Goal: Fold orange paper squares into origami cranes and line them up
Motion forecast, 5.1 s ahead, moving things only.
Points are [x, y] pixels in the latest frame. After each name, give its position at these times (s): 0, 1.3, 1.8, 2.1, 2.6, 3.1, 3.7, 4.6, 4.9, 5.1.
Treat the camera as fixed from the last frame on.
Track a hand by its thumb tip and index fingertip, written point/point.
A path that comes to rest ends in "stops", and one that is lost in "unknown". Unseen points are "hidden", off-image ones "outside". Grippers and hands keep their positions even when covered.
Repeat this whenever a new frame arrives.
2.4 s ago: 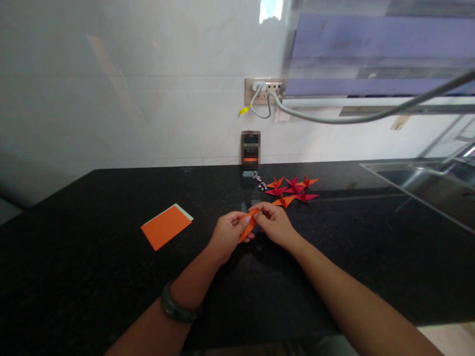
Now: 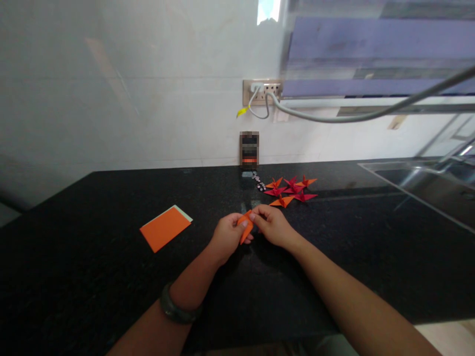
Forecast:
partly folded orange origami paper: [246, 225] [249, 232] [247, 218] [245, 214] [245, 213] [245, 217] [245, 218] [249, 209] [240, 215] [242, 215]
left hand: [251, 221]/[252, 222] [257, 225]/[255, 226] [253, 218]/[242, 203] [254, 218]/[250, 214] [250, 216]/[248, 214] [246, 214]/[243, 221] [247, 215]/[246, 216] [235, 205]/[235, 207] [241, 209]/[241, 214] [243, 210]/[243, 212]
right hand: [251, 216]/[251, 222] [249, 214]/[256, 222] [248, 216]/[252, 217] [249, 212]/[254, 216] [249, 209]/[252, 213] [246, 214]/[251, 221] [246, 216]/[254, 225] [252, 212]/[249, 214] [252, 219]/[241, 218] [251, 214]/[249, 212]

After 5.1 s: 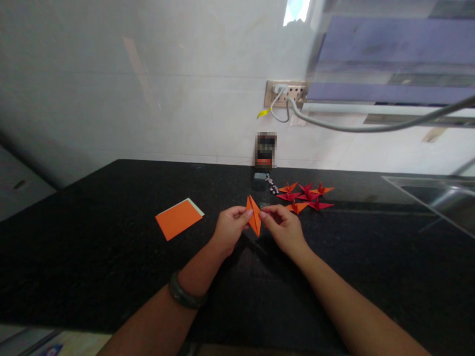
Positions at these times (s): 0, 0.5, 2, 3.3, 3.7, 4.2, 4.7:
partly folded orange origami paper: [254, 216] [253, 218] [256, 220] [253, 226] stops
left hand: [256, 210]/[255, 213] [258, 217]/[258, 217] [259, 220]/[261, 222] [257, 222]/[258, 221] [258, 221]/[260, 221] [257, 217]/[257, 219] [260, 215]/[257, 222]
right hand: [263, 215]/[261, 213] [260, 217]/[259, 218] [263, 218]/[263, 220] [264, 222]/[259, 224] [262, 221]/[258, 223] [260, 225]/[258, 231] [256, 221]/[259, 225]

